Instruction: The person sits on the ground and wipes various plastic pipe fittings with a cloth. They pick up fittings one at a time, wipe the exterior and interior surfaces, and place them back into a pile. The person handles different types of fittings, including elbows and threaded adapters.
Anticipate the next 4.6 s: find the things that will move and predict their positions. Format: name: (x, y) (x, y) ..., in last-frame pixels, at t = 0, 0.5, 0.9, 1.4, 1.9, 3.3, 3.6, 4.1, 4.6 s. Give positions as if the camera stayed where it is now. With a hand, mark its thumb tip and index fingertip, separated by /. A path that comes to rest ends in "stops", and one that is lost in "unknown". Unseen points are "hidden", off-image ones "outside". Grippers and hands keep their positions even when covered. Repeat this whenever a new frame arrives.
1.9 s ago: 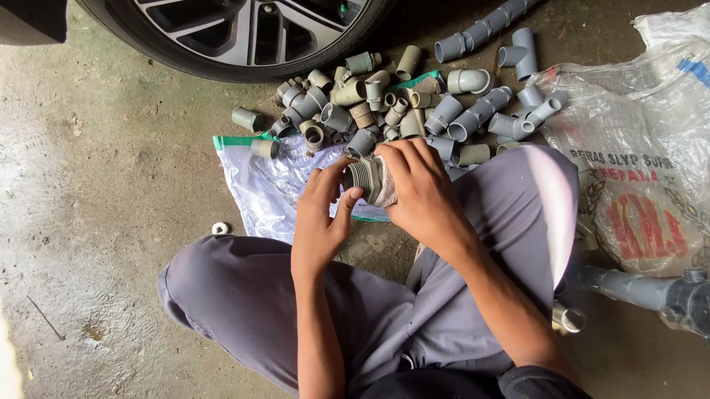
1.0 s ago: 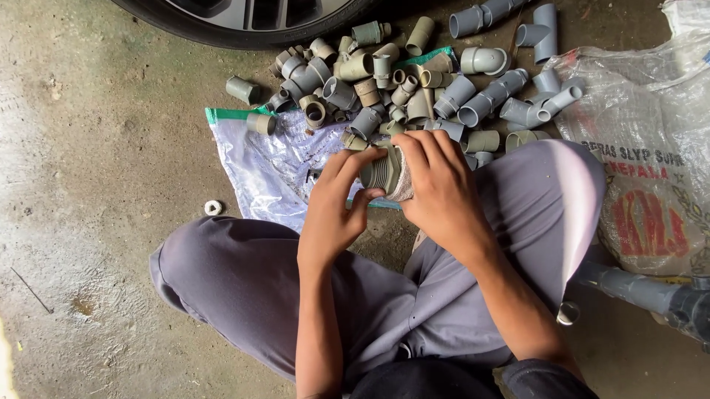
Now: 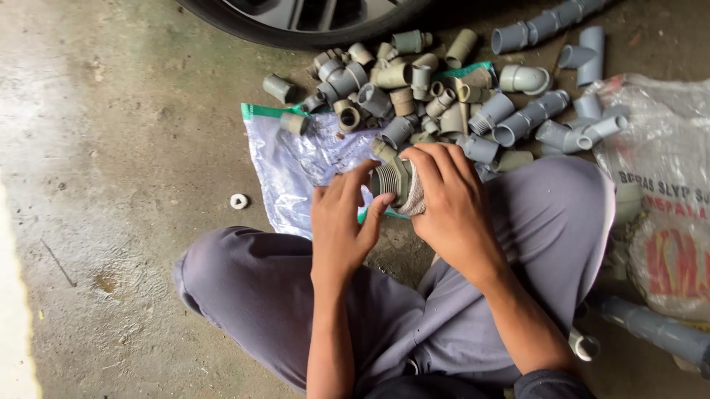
green threaded pipe adapter: (394, 183) (352, 188) (361, 181) (383, 199) (403, 201) outside (447, 148) (407, 146) (387, 153)
dirty gray-brown cloth: (414, 193) (372, 194) (381, 185) (402, 205) (423, 212) (472, 372) (422, 222) (405, 83) (342, 94)
left hand: (394, 196)/(376, 161) (343, 198)/(335, 174) (361, 204)/(343, 160) (371, 216)/(385, 206) (413, 236)/(375, 163) unknown
right hand: (425, 195)/(402, 155) (383, 192)/(354, 162) (390, 197)/(367, 157) (413, 209)/(386, 171) (408, 218)/(407, 175) (518, 350)/(445, 279) (453, 194)/(431, 137) (381, 184)/(444, 63) (427, 96)/(405, 49)

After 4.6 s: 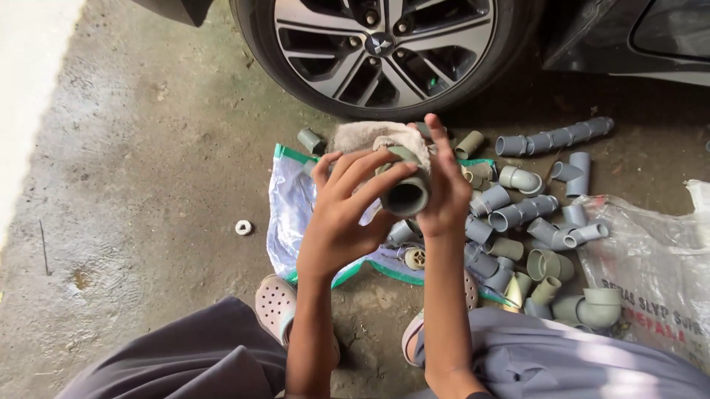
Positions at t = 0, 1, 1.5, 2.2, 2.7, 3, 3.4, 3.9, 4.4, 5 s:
green threaded pipe adapter: (404, 186) (358, 145) (365, 148) (358, 146) (370, 163) (355, 159) (367, 164) (355, 153) (372, 165) (420, 163)
dirty gray-brown cloth: (375, 139) (426, 165) (399, 180) (407, 160) (411, 183) (408, 179) (399, 229) (404, 194) (394, 226) (404, 199)
left hand: (409, 208)/(411, 167) (332, 151)/(346, 140) (339, 148)/(354, 140) (332, 158)/(343, 146) (342, 165)/(347, 141) (322, 174)/(338, 141) (333, 179)/(334, 146) (327, 170)/(330, 144) (355, 179)/(344, 146) (399, 190)/(370, 144)
right hand: (443, 152)/(431, 117) (460, 189)/(481, 150) (398, 162)/(406, 142) (404, 166)/(424, 141) (419, 168)/(407, 191) (405, 192)/(398, 173) (410, 194)/(394, 191) (392, 192)/(407, 147) (395, 178)/(405, 181) (433, 180)/(421, 154)

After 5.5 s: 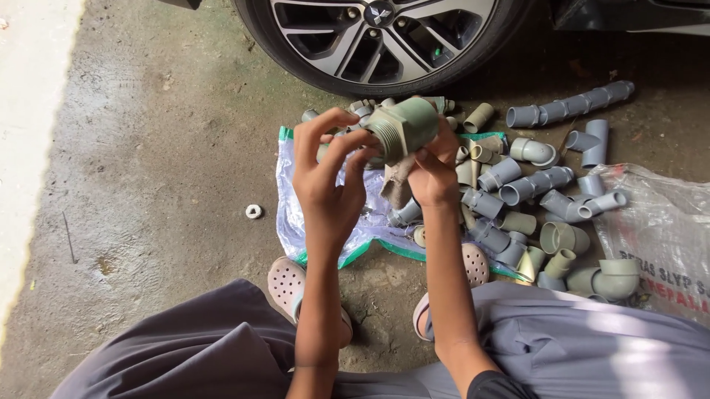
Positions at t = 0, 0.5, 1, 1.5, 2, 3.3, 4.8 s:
green threaded pipe adapter: (399, 130) (359, 152) (394, 153) (413, 154) (454, 141) (629, 369) (588, 324)
dirty gray-brown cloth: (397, 181) (352, 167) (301, 169) (303, 214) (293, 261) (479, 235) hidden
left hand: (369, 139)/(376, 143) (308, 145)/(313, 142) (234, 161)/(231, 159) (221, 196)/(221, 205) (227, 213)/(225, 222) (477, 182)/(465, 172) unknown
right hand: (421, 149)/(420, 112) (354, 178)/(351, 133) (395, 172)/(396, 138) (415, 171)/(423, 140) (442, 156)/(452, 132) (614, 374)/(670, 370) (578, 333)/(617, 321)

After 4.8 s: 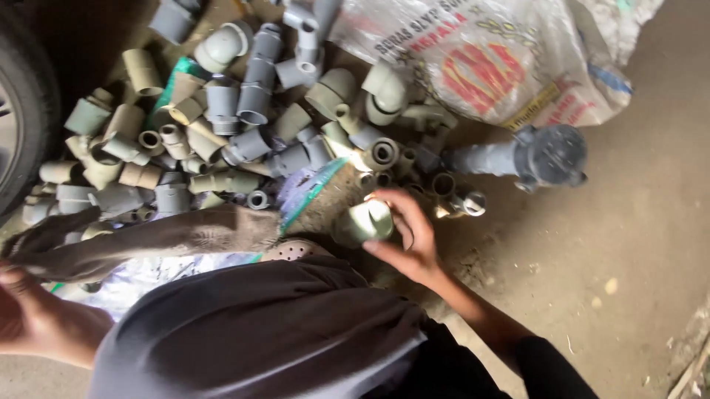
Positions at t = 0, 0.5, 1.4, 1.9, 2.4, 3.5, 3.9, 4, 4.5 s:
green threaded pipe adapter: (367, 222) (461, 231) hidden hidden hidden hidden hidden hidden hidden
right hand: (369, 238)/(380, 192) (454, 245)/(454, 220) outside outside/(44, 398) (42, 392)/(22, 344) unknown

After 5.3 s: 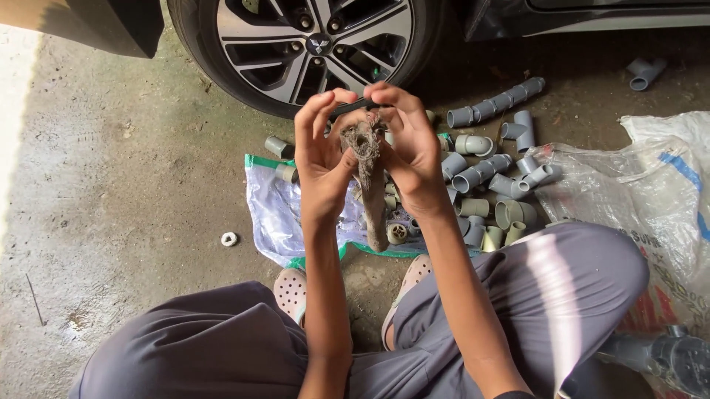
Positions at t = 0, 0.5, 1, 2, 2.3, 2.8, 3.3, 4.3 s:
dirty gray-brown cloth: (369, 166) (370, 163) (389, 143) (403, 96) (406, 108) (393, 56) (370, 87) (398, 107)
beige tee pipe fitting: hidden hidden hidden (337, 151) (348, 127) (331, 29) (311, 17) (371, 57)
left hand: (361, 142)/(327, 89) (360, 131)/(362, 74) (331, 110)/(323, 107) (342, 174)/(331, 159) (340, 135)/(332, 135) (326, 84)/(310, 62) (328, 75)/(299, 53) (367, 118)/(377, 89)
right hand: (370, 149)/(379, 101) (387, 140)/(365, 88) (385, 122)/(376, 123) (401, 60)/(403, 79) (407, 54)/(411, 68) (388, 50)/(401, 35) (377, 66)/(366, 53) (417, 47)/(419, 24)

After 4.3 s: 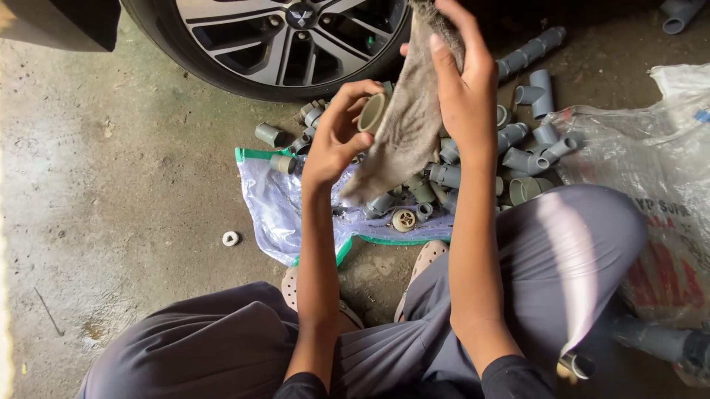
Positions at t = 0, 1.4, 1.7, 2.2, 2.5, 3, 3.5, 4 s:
dirty gray-brown cloth: (407, 116) (388, 132) (400, 131) (373, 142) (382, 143) (381, 143) (380, 125) (399, 150)
beige tee pipe fitting: (376, 113) (392, 73) (406, 64) (394, 78) (389, 83) (374, 102) (411, 90) (385, 72)
left hand: (369, 138)/(379, 93) (337, 77)/(351, 50) (361, 96)/(359, 75) (339, 88)/(336, 61) (368, 95)/(355, 55) (347, 90)/(348, 90) (270, 98)/(275, 94) (338, 95)/(336, 56)
right hand: (429, 40)/(430, 6) (401, 62)/(391, 71) (416, 47)/(410, 26) (382, 92)/(387, 46) (368, 114)/(374, 44) (358, 134)/(354, 66) (396, 122)/(394, 49) (389, 90)/(389, 42)

